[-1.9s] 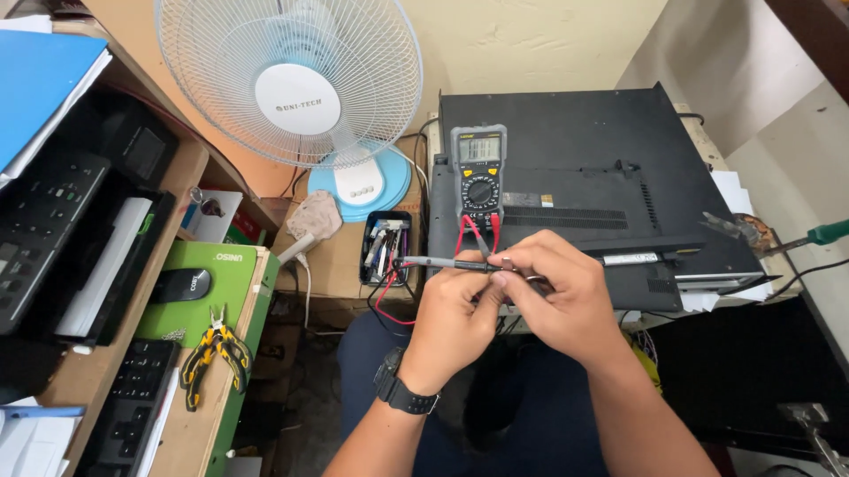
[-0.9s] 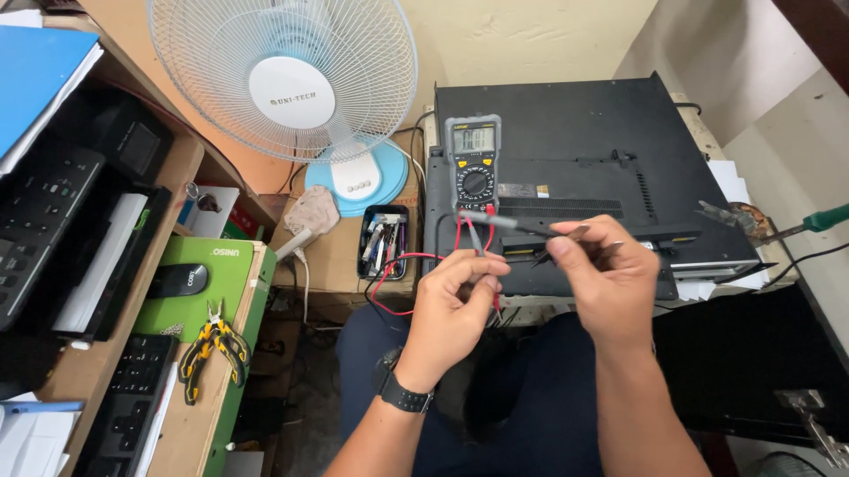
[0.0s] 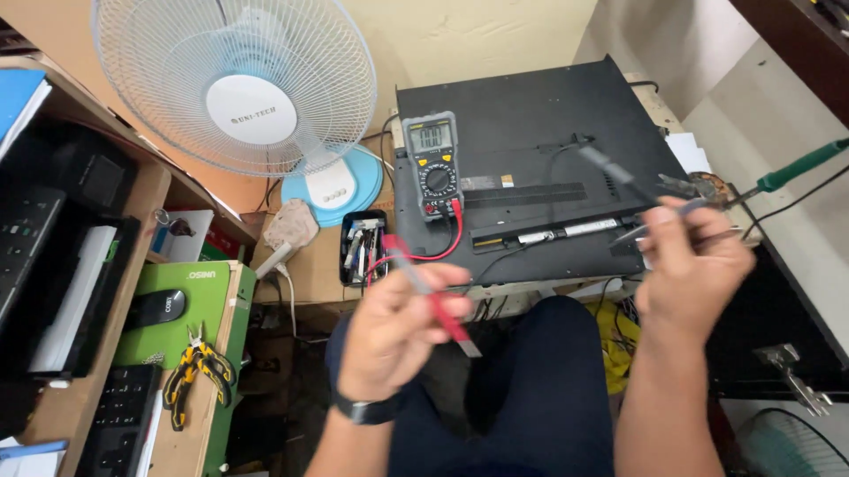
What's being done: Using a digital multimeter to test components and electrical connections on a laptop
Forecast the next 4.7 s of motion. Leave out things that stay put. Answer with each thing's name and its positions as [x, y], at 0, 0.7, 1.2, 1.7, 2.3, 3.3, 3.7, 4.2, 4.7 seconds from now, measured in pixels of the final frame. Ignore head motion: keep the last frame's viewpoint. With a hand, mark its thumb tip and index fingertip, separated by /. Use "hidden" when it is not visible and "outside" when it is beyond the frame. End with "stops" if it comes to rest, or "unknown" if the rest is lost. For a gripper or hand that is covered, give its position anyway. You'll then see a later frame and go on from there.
red multimeter probe: [432, 299] [541, 266] [539, 271] [505, 270] [506, 270] [500, 259] [505, 259] [496, 262] [486, 248]
black multimeter probe: [637, 188] [523, 247] [531, 248] [521, 247] [517, 234] [494, 224] [498, 225] [512, 245] [503, 241]
dark tweezers: [659, 221] [572, 266] [574, 264] [566, 266] [564, 257] [546, 272] [552, 272] [544, 272] [524, 259]
silver tweezers: [703, 244] [602, 283] [604, 281] [592, 282] [592, 280] [576, 296] [577, 301] [577, 290] [575, 260]
left hand: [432, 305]/[445, 280] [542, 265]/[549, 251] [552, 272]/[552, 258] [508, 266]/[512, 259] [522, 255]/[521, 236] [509, 249]/[501, 228] [528, 274]/[510, 229] [525, 287]/[537, 264] [521, 277]/[528, 255]
right hand: [659, 208]/[665, 203] [543, 275]/[554, 264] [547, 269]/[554, 263] [545, 268]/[550, 256] [548, 258]/[546, 246] [530, 278]/[528, 270] [537, 276]/[531, 274] [530, 273]/[523, 266] [568, 277]/[550, 261]

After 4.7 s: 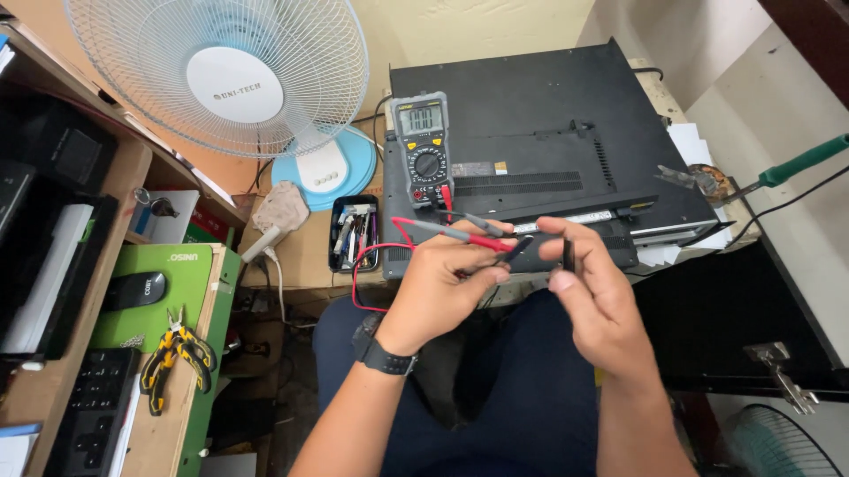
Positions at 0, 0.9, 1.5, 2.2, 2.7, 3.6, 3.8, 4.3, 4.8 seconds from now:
red multimeter probe: [475, 238] [479, 245] [491, 245] [473, 262] [466, 219] [499, 206] [508, 203] [516, 205] [518, 205]
black multimeter probe: [494, 232] [510, 236] [530, 237] [632, 259] [652, 263] [629, 264] [628, 264] [624, 265] [621, 266]
dark tweezers: [515, 252] [528, 258] [540, 258] [523, 280] [507, 217] [541, 204] [552, 205] [558, 201] [561, 202]
silver tweezers: [568, 254] [560, 272] [552, 277] [608, 261] [624, 269] [607, 262] stops
left hand: [511, 271]/[519, 248] [526, 286]/[528, 253] [537, 290]/[537, 260] [529, 293]/[526, 285] [523, 227]/[518, 220] [560, 213]/[554, 206] stops
right hand: [560, 271]/[541, 254] [530, 274]/[527, 260] [518, 266]/[513, 260] [585, 251]/[589, 251] [608, 260]/[613, 256] [596, 250]/[598, 247] stops

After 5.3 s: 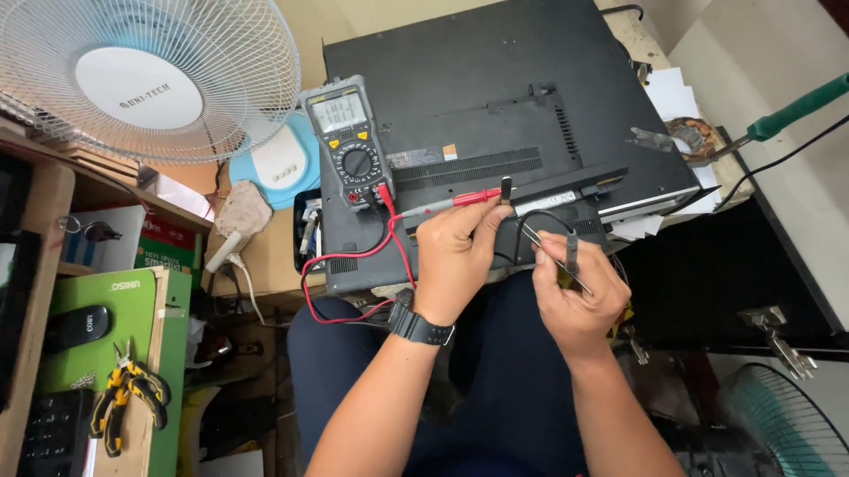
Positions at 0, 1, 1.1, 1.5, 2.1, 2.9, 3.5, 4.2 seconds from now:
black multimeter probe: [572, 261] [579, 237] [578, 238] [573, 234] [578, 230] [573, 246] [586, 247] [581, 267]

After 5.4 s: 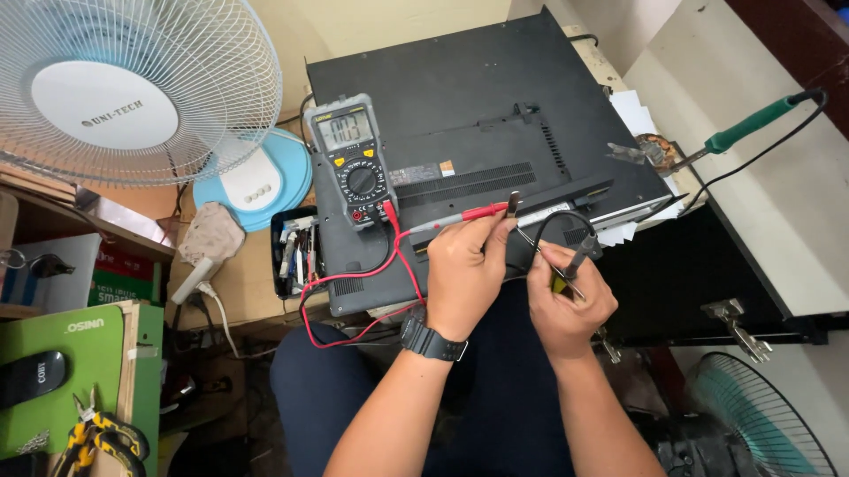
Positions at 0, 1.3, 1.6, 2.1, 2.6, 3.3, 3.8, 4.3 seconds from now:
black multimeter probe: [576, 264] [577, 255] [581, 251] [584, 229] [577, 218] [583, 206] [572, 200] [570, 197]
silver tweezers: [549, 262] [556, 255] [558, 254] [570, 250] [567, 228] [568, 213] stops
right hand: [544, 250]/[544, 250] [543, 242]/[544, 241] [544, 244]/[547, 241] [550, 241]/[558, 236] [551, 231]/[551, 223] [556, 222]/[559, 214] stops

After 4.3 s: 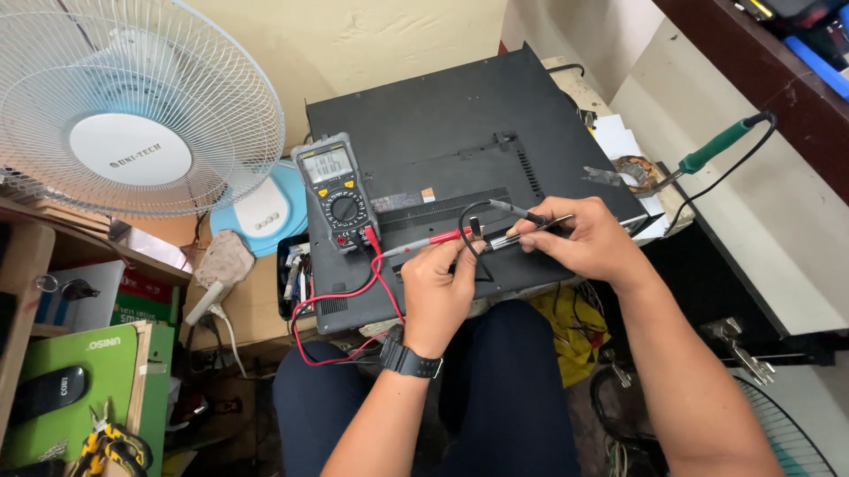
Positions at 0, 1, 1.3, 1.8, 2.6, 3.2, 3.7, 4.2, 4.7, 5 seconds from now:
right hand: [522, 239]/[522, 235] [520, 240]/[518, 232] [519, 237]/[517, 231] [519, 238]/[516, 230] [519, 232]/[514, 227] stops

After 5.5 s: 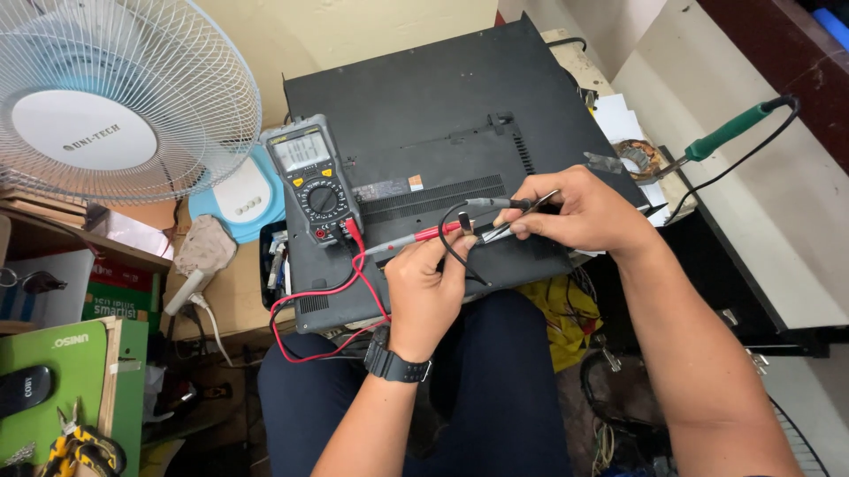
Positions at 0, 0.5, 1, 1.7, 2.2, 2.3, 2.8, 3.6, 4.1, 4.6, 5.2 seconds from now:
left hand: [473, 235]/[467, 226] [472, 233]/[467, 225] [464, 240]/[457, 264] [465, 242]/[468, 234] [462, 242]/[469, 242] [461, 242]/[468, 240] [461, 241]/[467, 243] [466, 234]/[468, 228] stops

